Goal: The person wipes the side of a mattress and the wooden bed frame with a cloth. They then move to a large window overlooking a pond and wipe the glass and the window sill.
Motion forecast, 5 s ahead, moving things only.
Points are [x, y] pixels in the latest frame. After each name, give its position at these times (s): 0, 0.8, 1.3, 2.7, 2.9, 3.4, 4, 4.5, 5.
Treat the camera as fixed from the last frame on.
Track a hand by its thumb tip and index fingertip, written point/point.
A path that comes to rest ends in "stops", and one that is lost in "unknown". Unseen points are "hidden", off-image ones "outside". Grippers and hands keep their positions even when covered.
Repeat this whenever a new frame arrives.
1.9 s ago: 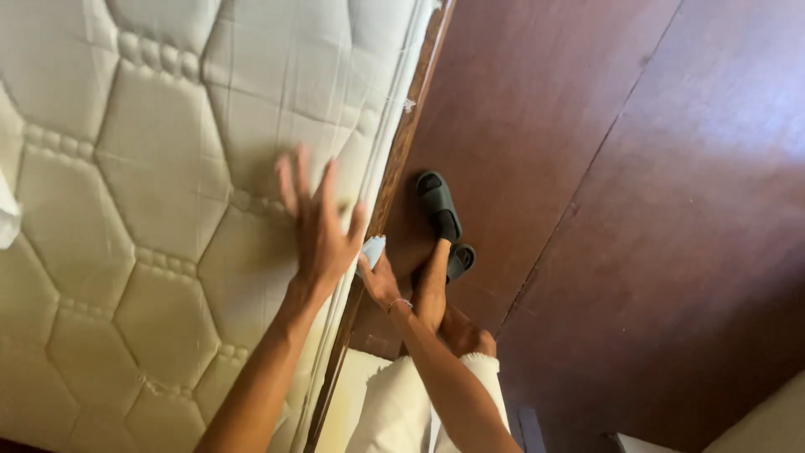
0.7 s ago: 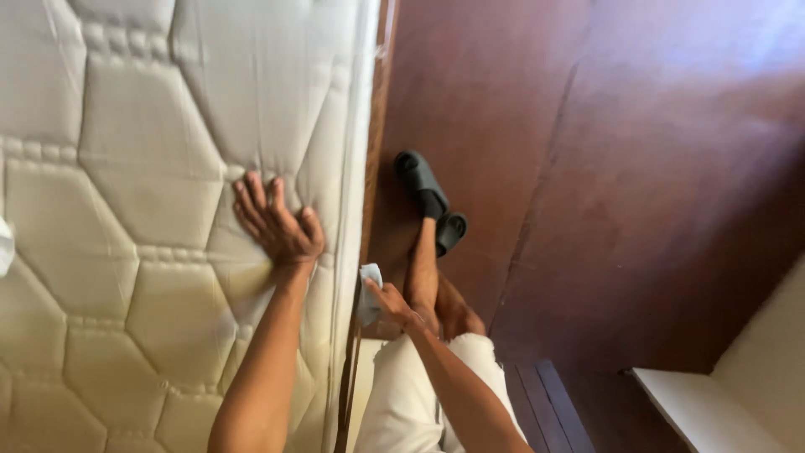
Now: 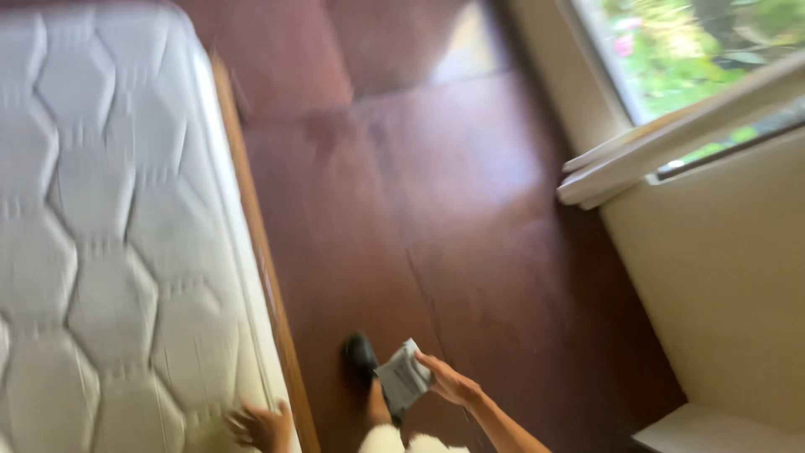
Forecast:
light blue cleaning cloth: [402, 376] [488, 324] [534, 243] outside outside outside outside outside outside
left hand: [280, 400]/[237, 394] [472, 315]/[481, 313] [529, 242]/[538, 235] outside outside outside outside outside outside
right hand: [420, 354]/[402, 362] [540, 316]/[503, 305] [579, 244]/[572, 240] outside outside outside outside outside outside

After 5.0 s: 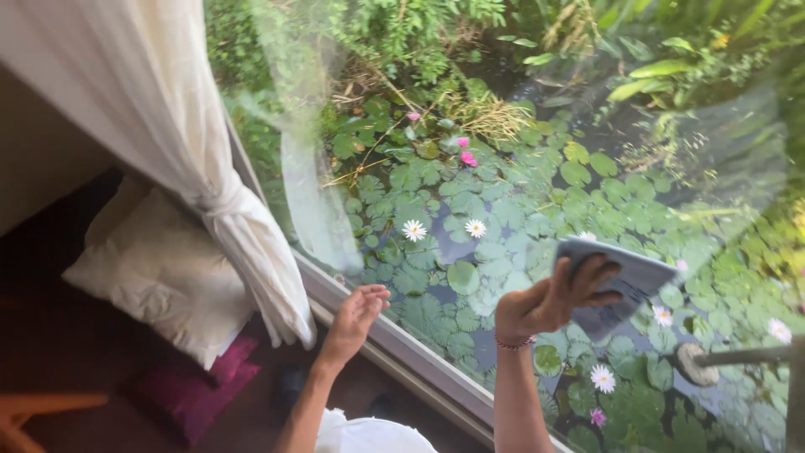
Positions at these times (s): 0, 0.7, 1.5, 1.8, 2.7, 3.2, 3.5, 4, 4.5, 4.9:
light blue cleaning cloth: [613, 284] [514, 251] [501, 273] [517, 184] [492, 263] [465, 132] [359, 181] [434, 198] [236, 64] [303, 201]
white tied-back curtain: [216, 195] [216, 195] [216, 195] [216, 195] [216, 195] [225, 187] [214, 154] [180, 137] [204, 143] [215, 148]
left hand: [382, 303]/[386, 289] [351, 266]/[362, 262] [391, 292]/[404, 292] [367, 280]/[381, 280] [323, 263]/[336, 257] [224, 191]/[219, 186] [206, 124]/[181, 99] [127, 75]/[82, 23] [136, 65]/[93, 23] [137, 73]/[112, 40]
right hand: [550, 276]/[554, 255] [487, 245]/[486, 239] [500, 262]/[503, 265] [496, 174]/[504, 174] [488, 269]/[493, 254] [443, 126]/[485, 97] [355, 195]/[350, 162] [431, 203]/[449, 178] [246, 82]/[221, 52] [308, 217]/[289, 191]

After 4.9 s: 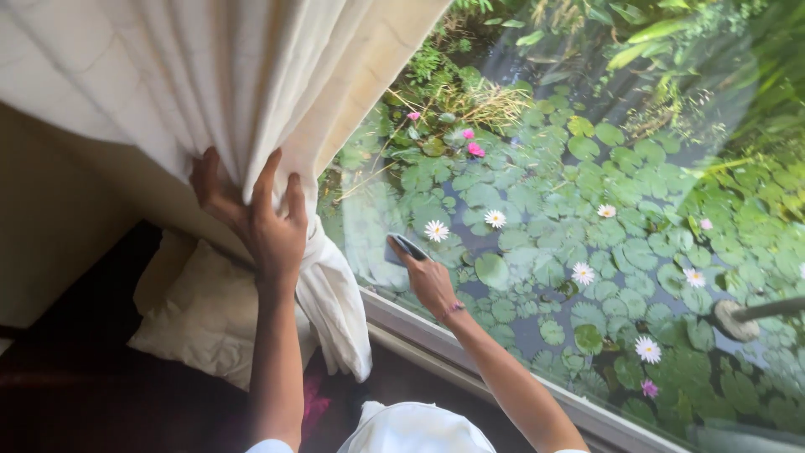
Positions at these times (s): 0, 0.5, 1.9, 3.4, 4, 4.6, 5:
light blue cleaning cloth: [404, 249] [684, 258] [576, 237] [566, 384] outside [678, 326] outside
white tied-back curtain: [287, 201] [287, 234] [304, 261] stops
left hand: [295, 173]/[281, 150] [316, 238]/[323, 233] [476, 332]/[471, 314] [577, 392]/[581, 382] [538, 379]/[548, 372] [520, 371]/[527, 362] [514, 363]/[521, 354]
right hand: [410, 263]/[389, 241] [666, 272]/[653, 263] [564, 241]/[581, 229] [566, 399]/[551, 377] outside [629, 310]/[673, 303] outside

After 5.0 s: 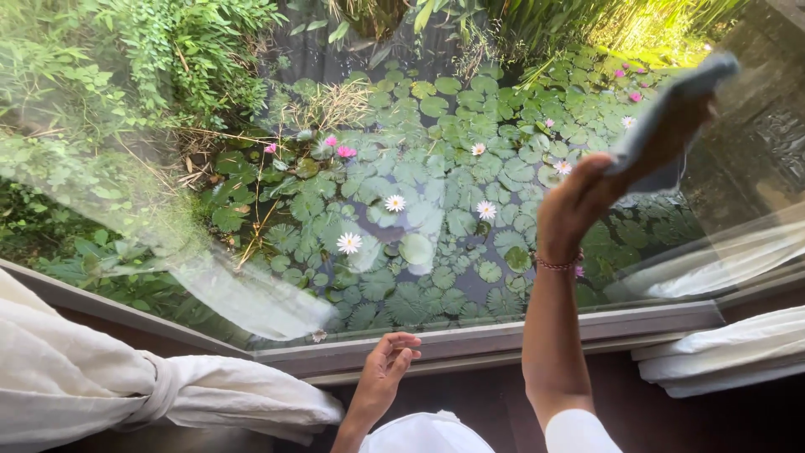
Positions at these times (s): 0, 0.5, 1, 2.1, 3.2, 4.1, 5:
light blue cleaning cloth: [669, 123] [466, 245] [786, 75] outside [577, 238] [592, 236] [625, 222]
left hand: [410, 354]/[415, 340] [415, 356]/[420, 341] [424, 361]/[428, 346] [545, 353]/[544, 343] [516, 350]/[518, 337] [463, 373]/[472, 351] [614, 404]/[616, 379]
right hand: [594, 161]/[594, 147] [434, 254]/[427, 232] [698, 119]/[734, 104] outside [563, 227]/[590, 222] [594, 233]/[599, 231] [639, 228]/[641, 219]

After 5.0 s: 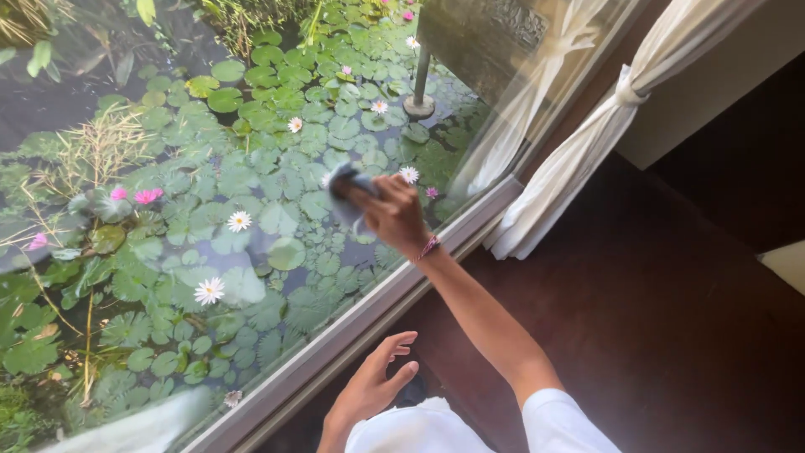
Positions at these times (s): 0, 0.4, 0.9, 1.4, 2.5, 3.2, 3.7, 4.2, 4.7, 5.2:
light blue cleaning cloth: [348, 195] [504, 98] [459, 87] [505, 100] [513, 143] outside [460, 34] outside [561, 92] [536, 119]
left hand: [414, 369]/[413, 339] [415, 345]/[414, 326] [460, 295]/[462, 280] [424, 268]/[427, 258] [506, 208]/[503, 202] [505, 205]/[502, 198] [499, 200]/[497, 195] [493, 207]/[491, 200] [505, 215]/[502, 209] [536, 210]/[527, 207]
right hand: [364, 193]/[357, 186] [505, 91]/[509, 76] [459, 92]/[460, 82] [519, 95]/[510, 95] [523, 139]/[514, 144] outside [464, 28]/[467, 23] outside [570, 89]/[565, 89] [545, 108]/[554, 93]

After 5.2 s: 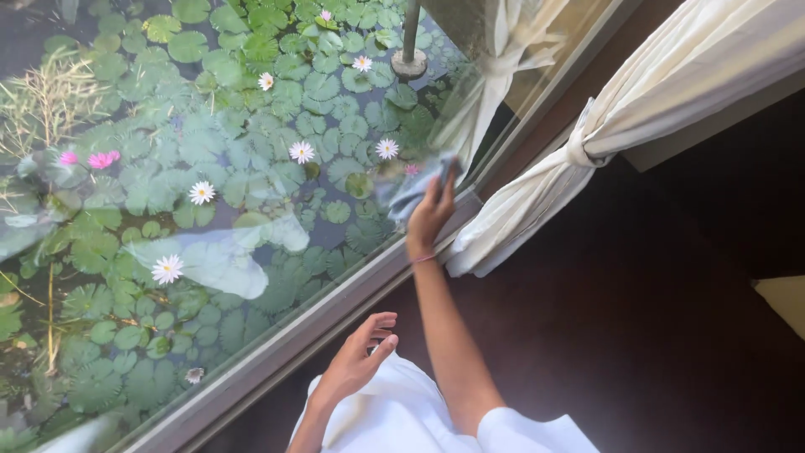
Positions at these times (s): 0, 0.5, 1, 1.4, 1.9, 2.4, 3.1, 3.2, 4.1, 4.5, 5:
light blue cleaning cloth: [424, 190] [478, 150] [420, 197] [373, 192] [65, 393] outside outside outside outside outside outside
left hand: [392, 337]/[393, 318] [390, 340]/[389, 323] [384, 353]/[381, 333] [335, 395]/[333, 367] outside outside outside outside outside outside outside
right hand: [436, 177]/[453, 153] [485, 152]/[483, 142] [432, 196]/[437, 180] [368, 200]/[380, 171] [54, 404]/[52, 358] outside outside outside outside outside outside

